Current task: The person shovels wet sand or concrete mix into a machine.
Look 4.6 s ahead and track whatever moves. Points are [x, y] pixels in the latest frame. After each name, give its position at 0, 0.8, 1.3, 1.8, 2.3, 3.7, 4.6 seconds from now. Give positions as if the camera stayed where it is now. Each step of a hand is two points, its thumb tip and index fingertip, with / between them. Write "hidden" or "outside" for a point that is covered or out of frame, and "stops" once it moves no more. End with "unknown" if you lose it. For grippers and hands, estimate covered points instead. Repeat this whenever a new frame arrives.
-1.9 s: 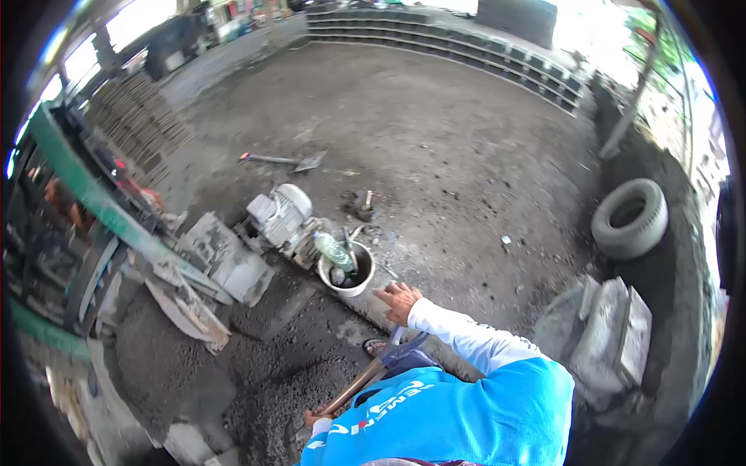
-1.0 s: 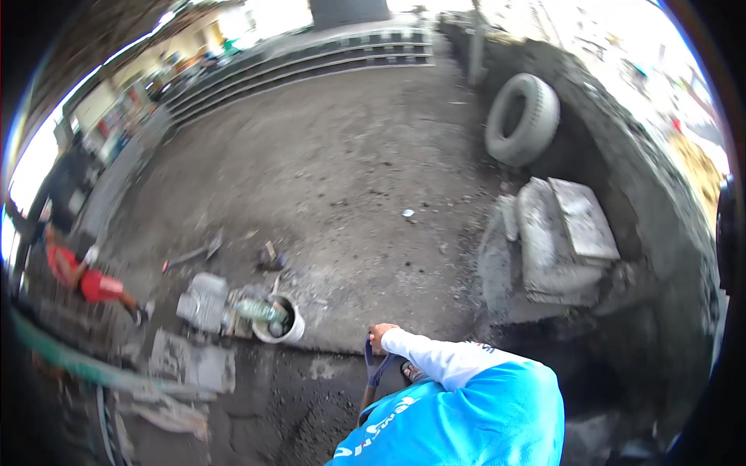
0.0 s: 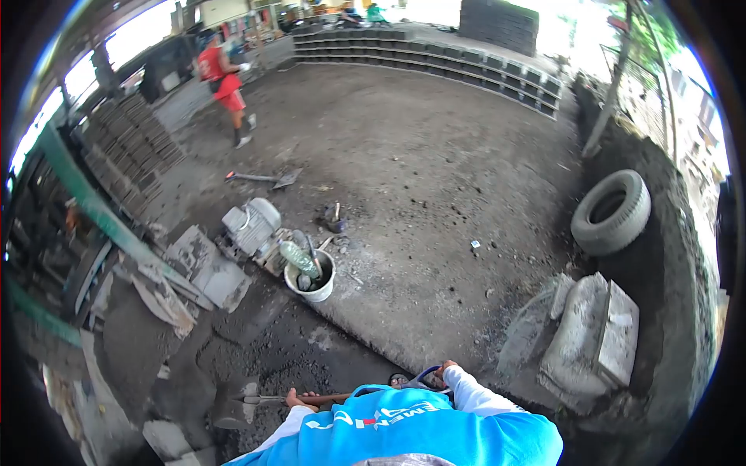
wooden-shafted shovel with blue and orange D-grip: [317, 400] [346, 429] [232, 383] [189, 359] [144, 342] [211, 404] [140, 319]
left hand: [289, 390]/[300, 396] [312, 442]/[324, 439] [197, 375]/[212, 374] [164, 353]/[181, 349] [125, 326]/[137, 327] [172, 381]/[192, 381] [122, 307]/[137, 307]
right hand: [433, 376]/[443, 377] [412, 335]/[415, 336] [360, 376]/[358, 379] [298, 365]/[300, 368] [187, 366]/[193, 371] [323, 451]/[326, 442] [205, 301]/[211, 292]

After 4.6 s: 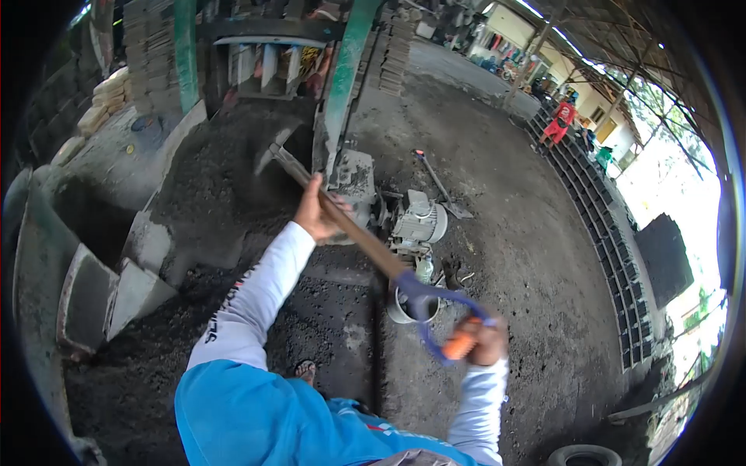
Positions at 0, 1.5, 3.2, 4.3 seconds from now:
wooden-shafted shovel with blue and orange D-grip: [346, 225] [290, 237] [278, 372] [270, 329]
left hand: [316, 174]/[333, 195] [274, 205]/[280, 216] [267, 359]/[271, 363] [274, 309]/[272, 316]
right hand: [476, 327]/[468, 313] [401, 316]/[401, 316] [375, 357]/[377, 354] [376, 367]/[375, 370]

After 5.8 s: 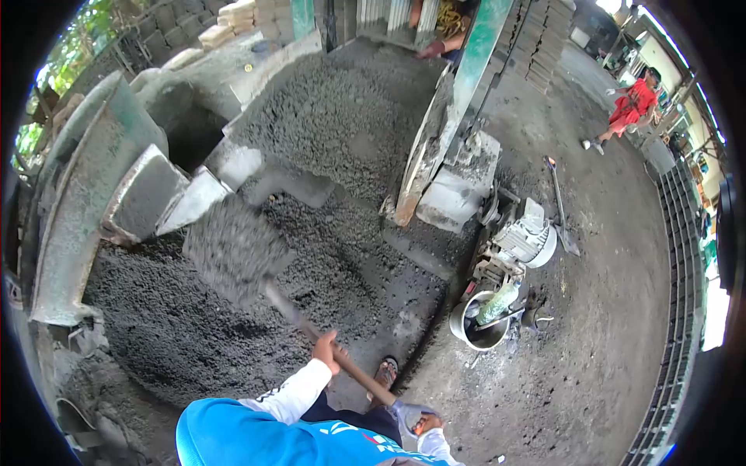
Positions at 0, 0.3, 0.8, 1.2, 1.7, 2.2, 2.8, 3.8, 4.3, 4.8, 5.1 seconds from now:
wooden-shafted shovel with blue and orange D-grip: [317, 340] [321, 300] [280, 415] [247, 394] [204, 361] [268, 394] [350, 352] [282, 371] [255, 430] [240, 407] [243, 425]
left hand: [334, 332]/[333, 340] [340, 301]/[336, 304] [275, 400]/[284, 404] [264, 381]/[267, 386] [213, 350]/[215, 354] [269, 377]/[269, 382] [366, 349]/[357, 354] [252, 340]/[258, 352] [242, 419]/[250, 422] [241, 395]/[245, 398] [237, 410]/[242, 413]
right hand: [424, 413]/[422, 415] [414, 391]/[414, 392] [411, 397]/[414, 399] [361, 421]/[367, 428] [267, 392]/[267, 389] [349, 424]/[351, 428] [440, 452]/[438, 457] [422, 397]/[424, 389] [367, 407]/[367, 408] [320, 414]/[321, 416] [312, 427]/[316, 425]

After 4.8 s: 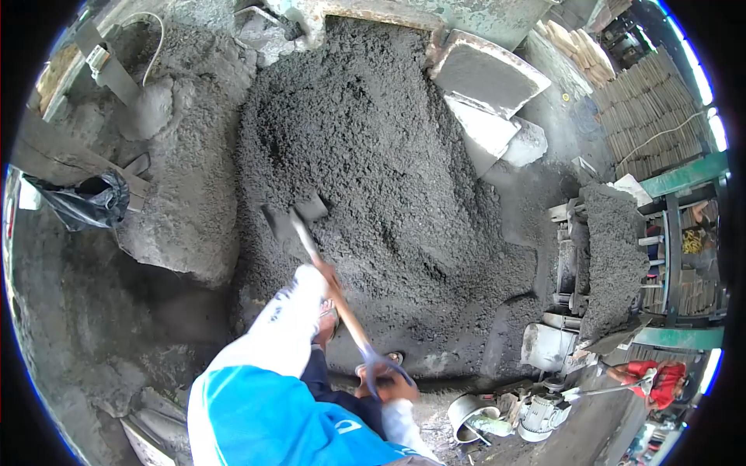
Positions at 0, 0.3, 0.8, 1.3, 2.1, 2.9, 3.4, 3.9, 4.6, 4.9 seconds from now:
wooden-shafted shovel with blue and orange D-grip: [330, 285] [309, 299] [358, 370] [539, 399] [596, 356] [438, 342] [433, 376] [390, 391] [435, 357] [425, 352]
left hand: [339, 276]/[339, 283] [310, 274]/[311, 281] [359, 342]/[358, 350] [560, 391]/[551, 391] [625, 350]/[616, 364] [433, 295]/[426, 306] [440, 380]/[431, 382] [383, 402]/[378, 402] [454, 342]/[447, 347] [446, 327]/[438, 330]
right hand: [395, 378]/[394, 380] [378, 380]/[379, 380] [406, 453]/[406, 455] outside [492, 454]/[495, 452] [451, 437]/[449, 438] [357, 436]/[353, 439] [330, 437]/[328, 439] [368, 454]/[363, 456] [385, 458]/[381, 458]

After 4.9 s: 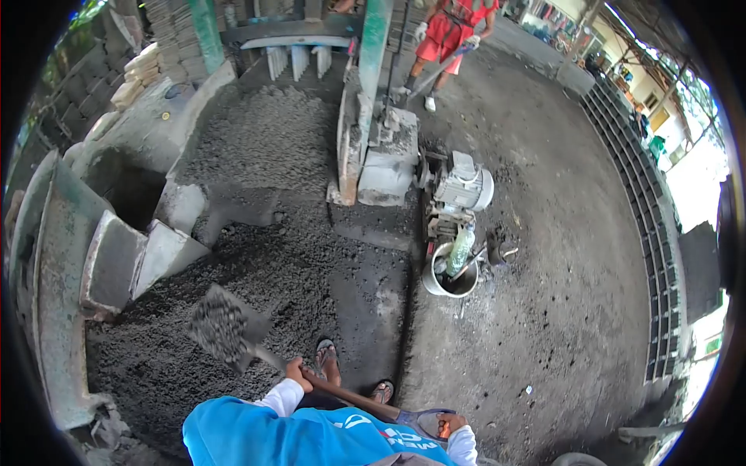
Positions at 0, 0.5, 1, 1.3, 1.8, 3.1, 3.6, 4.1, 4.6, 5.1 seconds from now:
wooden-shafted shovel with blue and orange D-grip: [315, 381] [320, 350] [406, 382] [450, 378] [452, 376] [461, 389] [447, 381] [437, 380] [432, 382] [429, 381]
left hand: [297, 354]/[300, 362] [300, 322]/[299, 332] [379, 344]/[381, 355] [374, 329]/[370, 337] [339, 338]/[338, 343] [381, 352]/[380, 349] [363, 344]/[359, 343] [369, 340]/[364, 342] [366, 343]/[360, 344] [363, 341]/[356, 343]
right hand: [436, 413]/[437, 416] [438, 386]/[439, 390] [476, 425]/[483, 415] [442, 400]/[450, 391] [436, 403]/[442, 393] [446, 406]/[451, 399] [427, 397]/[432, 390] [410, 399]/[415, 392] [406, 399]/[410, 393] [402, 400]/[407, 393]

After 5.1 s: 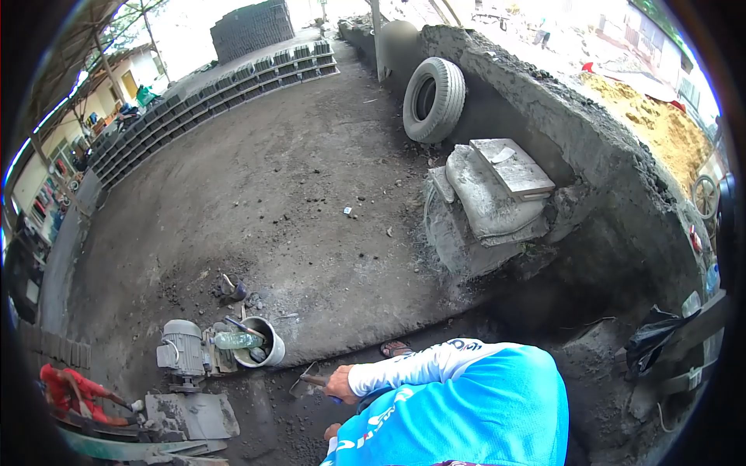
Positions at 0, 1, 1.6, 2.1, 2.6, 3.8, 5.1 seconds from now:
wooden-shafted shovel with blue and orange D-grip: [318, 381] [318, 379] [315, 380] [314, 383] [312, 383] [364, 398] [401, 455]
left hand: [333, 417]/[338, 421] [329, 414]/[336, 420] [328, 421]/[336, 428] [327, 423]/[336, 431] [320, 425]/[331, 433] [351, 423]/[356, 425] outside
right hand: [346, 396]/[338, 393] [346, 394]/[337, 390] [342, 395]/[335, 391] [341, 398]/[333, 394] [339, 399]/[331, 394] [367, 317]/[360, 318] [352, 378]/[351, 368]

